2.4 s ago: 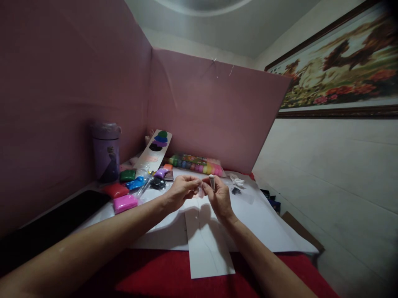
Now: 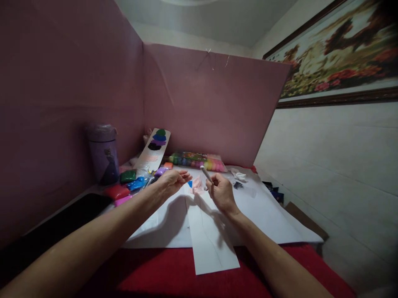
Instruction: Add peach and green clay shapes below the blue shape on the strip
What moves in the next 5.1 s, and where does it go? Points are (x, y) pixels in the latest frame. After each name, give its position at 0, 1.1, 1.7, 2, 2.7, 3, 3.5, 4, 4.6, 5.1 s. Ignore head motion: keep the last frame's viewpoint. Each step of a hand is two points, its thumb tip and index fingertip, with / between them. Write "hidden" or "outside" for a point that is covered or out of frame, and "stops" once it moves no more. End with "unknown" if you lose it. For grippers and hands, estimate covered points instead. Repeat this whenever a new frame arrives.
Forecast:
bag of peach clay: (197, 185) (204, 189) (202, 193) (204, 194) (196, 188) (195, 187) (197, 190) (198, 193) (196, 189) (170, 176)
slim gray craft tool: (206, 175) (203, 179) (203, 179) (205, 179) (218, 172) (212, 174) (209, 176) (207, 181) (210, 175) (221, 170)
right hand: (207, 182)/(208, 185) (201, 184)/(203, 188) (202, 184)/(203, 189) (203, 183)/(205, 188) (206, 175)/(206, 180) (205, 177)/(207, 180) (204, 179)/(207, 183) (201, 182)/(205, 185) (204, 180)/(211, 187) (215, 171)/(213, 179)

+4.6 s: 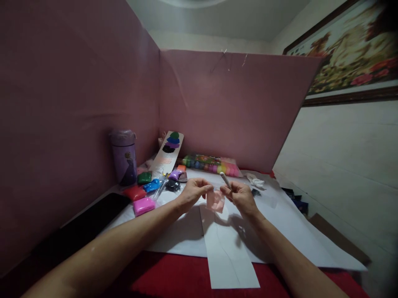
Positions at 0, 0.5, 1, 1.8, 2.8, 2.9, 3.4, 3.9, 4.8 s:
bag of peach clay: (215, 200) (187, 182) (179, 194) stops
bag of green clay: (144, 178) (144, 178) (144, 178) hidden (224, 184) (227, 184) (228, 184) (229, 184) (224, 186)
slim gray craft tool: (226, 181) (238, 176) (238, 173) (230, 191) (235, 186) (239, 183) (241, 180) (239, 179) (231, 182)
left hand: (217, 187)/(212, 190) (191, 169)/(190, 172) (190, 180)/(189, 181) (162, 174)/(158, 170) (216, 180)/(212, 184) (217, 180)/(214, 185) (219, 185)/(218, 185) (218, 185)/(219, 185) (218, 188)/(216, 190)
right hand: (220, 186)/(226, 194) (231, 177)/(229, 185) (229, 174)/(229, 182) (234, 186)/(232, 190) (224, 185)/(226, 189) (227, 183)/(229, 189) (228, 183)/(230, 190) (228, 183)/(230, 190) (224, 185)/(225, 190)

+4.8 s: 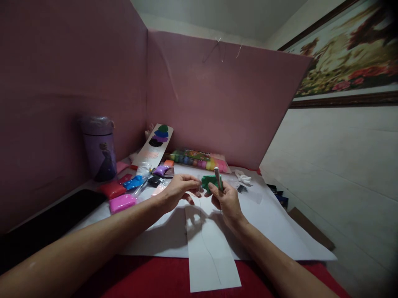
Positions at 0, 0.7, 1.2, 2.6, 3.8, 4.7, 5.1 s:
bag of green clay: (210, 183) (196, 181) (199, 181) hidden (197, 189) (197, 190) (197, 193)
slim gray craft tool: (218, 178) (210, 188) hidden hidden hidden hidden hidden
left hand: (203, 185)/(202, 186) (200, 180)/(196, 182) (205, 191)/(205, 195) (200, 185)/(197, 195) (203, 183)/(204, 185) (204, 184)/(204, 187) (205, 186)/(208, 189)
right hand: (210, 182)/(211, 186) (212, 185)/(211, 187) (208, 190)/(204, 194) (210, 193)/(200, 185) (205, 192)/(204, 183) (205, 193)/(204, 181) (205, 196)/(206, 187)

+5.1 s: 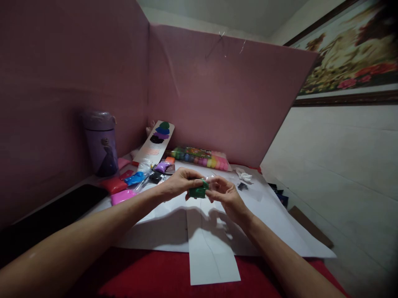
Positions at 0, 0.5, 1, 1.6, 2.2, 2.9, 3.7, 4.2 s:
left hand: (206, 182)/(209, 185) (205, 175)/(202, 186) (207, 176)/(204, 186) (208, 178)/(204, 185) (205, 184)/(203, 183) (202, 181)/(199, 184) (203, 189)/(201, 190) (203, 190)/(202, 182)
right hand: (206, 192)/(207, 183) (206, 189)/(204, 178) (206, 192)/(206, 184) (204, 195)/(206, 188) (206, 189)/(204, 180) (206, 192)/(202, 187) (203, 200)/(200, 197) (206, 192)/(203, 183)

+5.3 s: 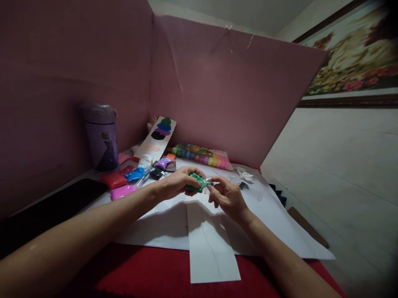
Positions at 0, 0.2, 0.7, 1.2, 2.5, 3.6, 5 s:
right hand: (208, 188)/(207, 184) (205, 189)/(207, 187) (205, 188)/(205, 186) (206, 187)/(206, 186) (219, 173)/(217, 176) (214, 181)/(210, 180) (204, 190)/(203, 186)

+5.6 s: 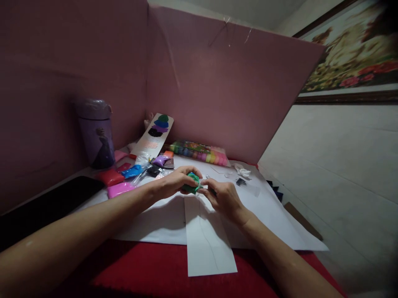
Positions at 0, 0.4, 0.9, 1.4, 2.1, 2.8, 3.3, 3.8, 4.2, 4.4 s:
bag of green clay: (192, 184) (193, 184) (192, 182) (190, 180) (190, 180) (191, 181) (191, 180) (188, 174) (191, 178) (190, 178)
left hand: (198, 186)/(201, 180) (199, 187)/(202, 181) (198, 184)/(200, 179) (196, 182)/(198, 176) (196, 182)/(198, 176) (199, 181)/(200, 175) (203, 179)/(200, 174) (200, 174)/(195, 168) stops
right hand: (200, 189)/(199, 184) (201, 190)/(199, 189) (205, 185)/(203, 184) (206, 181)/(206, 184) (206, 181)/(206, 182) (213, 183)/(204, 182) (208, 187)/(197, 181) (210, 172)/(210, 179) (201, 180)/(203, 189) (205, 178)/(206, 187)

